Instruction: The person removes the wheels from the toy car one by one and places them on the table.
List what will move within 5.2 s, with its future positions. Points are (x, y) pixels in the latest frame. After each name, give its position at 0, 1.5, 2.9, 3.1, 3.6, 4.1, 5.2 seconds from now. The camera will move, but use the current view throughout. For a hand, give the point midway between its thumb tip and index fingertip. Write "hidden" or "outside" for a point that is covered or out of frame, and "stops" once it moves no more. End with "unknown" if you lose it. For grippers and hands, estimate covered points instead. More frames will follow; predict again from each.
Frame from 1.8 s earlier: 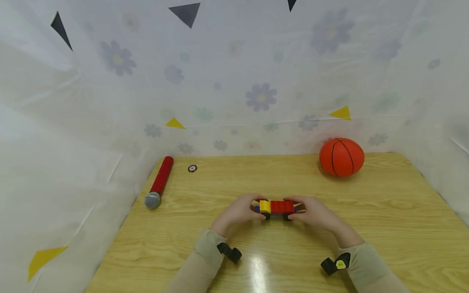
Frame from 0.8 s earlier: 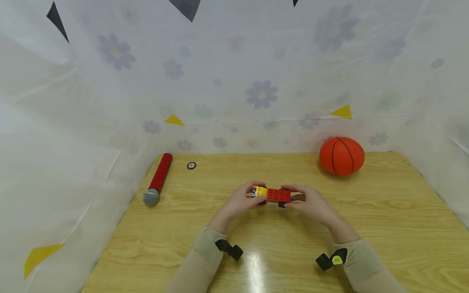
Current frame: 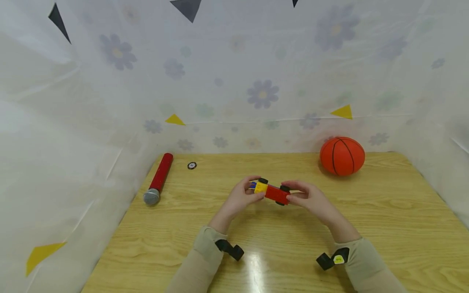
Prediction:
black toy wheel: (284, 189) (282, 192) (282, 201) (283, 202) (284, 203) (283, 200) (288, 200)
black toy wheel: (263, 181) (265, 176) (273, 182) (274, 183) (276, 185) (270, 184) (267, 180)
left hand: (266, 186) (268, 183) (272, 186) (273, 187) (276, 188) (271, 186) (265, 182)
right hand: (286, 191) (281, 192) (282, 203) (282, 203) (284, 205) (285, 201) (290, 198)

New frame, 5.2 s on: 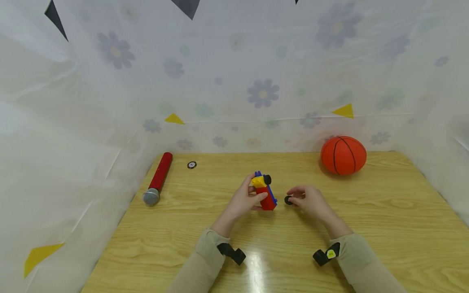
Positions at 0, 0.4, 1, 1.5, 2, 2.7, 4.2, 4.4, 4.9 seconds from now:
red, yellow and blue toy car: (264, 191) (264, 191) (264, 191) (264, 190) (268, 194) (275, 199) (274, 209) stops
black toy wheel: (267, 180) (267, 179) (267, 179) (267, 178) (271, 181) (280, 187) (283, 196) stops
left hand: (265, 182) (266, 182) (265, 181) (264, 181) (268, 184) (276, 188) (279, 196) stops
right hand: (290, 197) (290, 201) (289, 199) (288, 190) (286, 188) (284, 189) (284, 202) stops

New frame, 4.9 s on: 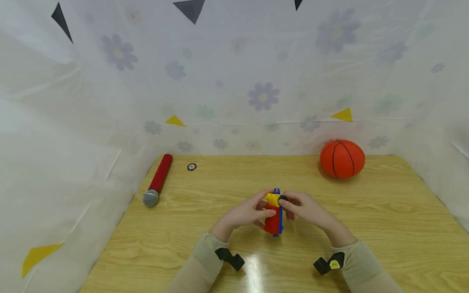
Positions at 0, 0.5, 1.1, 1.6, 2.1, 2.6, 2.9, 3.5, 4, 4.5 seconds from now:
red, yellow and blue toy car: (274, 213) (276, 212) (270, 206) (270, 205) (269, 202) stops
black toy wheel: (283, 200) (285, 199) (288, 196) (294, 191) (303, 191) (308, 194) (311, 197) (313, 203) (311, 206) (311, 207)
left hand: (279, 200) (280, 199) (275, 195) (273, 193) (270, 190) stops
right hand: (283, 207) (285, 206) (289, 203) (294, 196) (304, 194) (311, 198) (314, 199) (317, 206) stops

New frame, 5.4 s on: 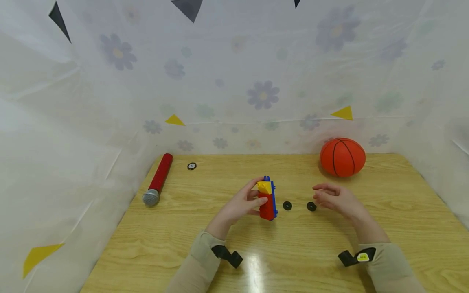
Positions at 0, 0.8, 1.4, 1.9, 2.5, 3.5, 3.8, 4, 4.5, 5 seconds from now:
black toy wheel: hidden hidden (268, 188) (272, 188) (278, 182) (285, 184) (285, 185) (286, 188) (287, 197) (284, 203)
black toy wheel: hidden hidden hidden hidden (260, 197) (261, 182) (260, 181) (262, 181) (267, 181) (273, 181)
left hand: (268, 187) (273, 188) (278, 190) (278, 193) (274, 191) (270, 189) stops
right hand: (316, 192) (302, 189) (289, 189) (285, 192) (291, 187) (292, 192) (290, 191) (289, 190) (284, 200) (282, 204)

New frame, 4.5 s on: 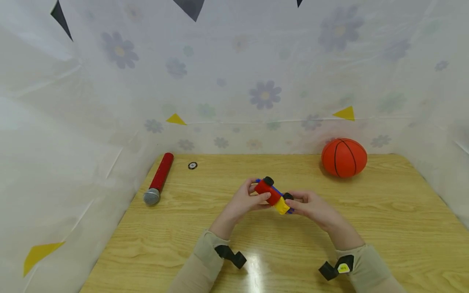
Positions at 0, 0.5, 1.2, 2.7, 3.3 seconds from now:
black toy wheel: (268, 181) (274, 181) (279, 182) stops

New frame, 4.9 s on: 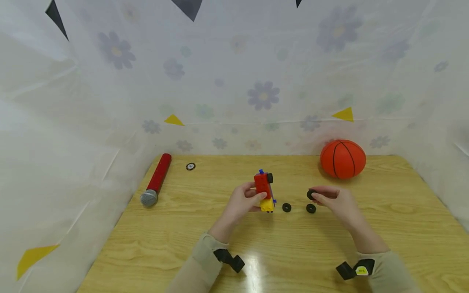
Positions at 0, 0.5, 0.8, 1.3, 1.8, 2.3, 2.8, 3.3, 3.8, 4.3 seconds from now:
black toy wheel: (311, 194) (325, 196) (328, 198) (331, 203) (330, 208) (331, 209) (330, 209) (329, 210) (329, 210) hidden
right hand: (314, 192) (325, 191) (329, 195) (329, 203) (330, 209) (329, 209) (329, 206) (323, 191) (309, 185) (295, 185)

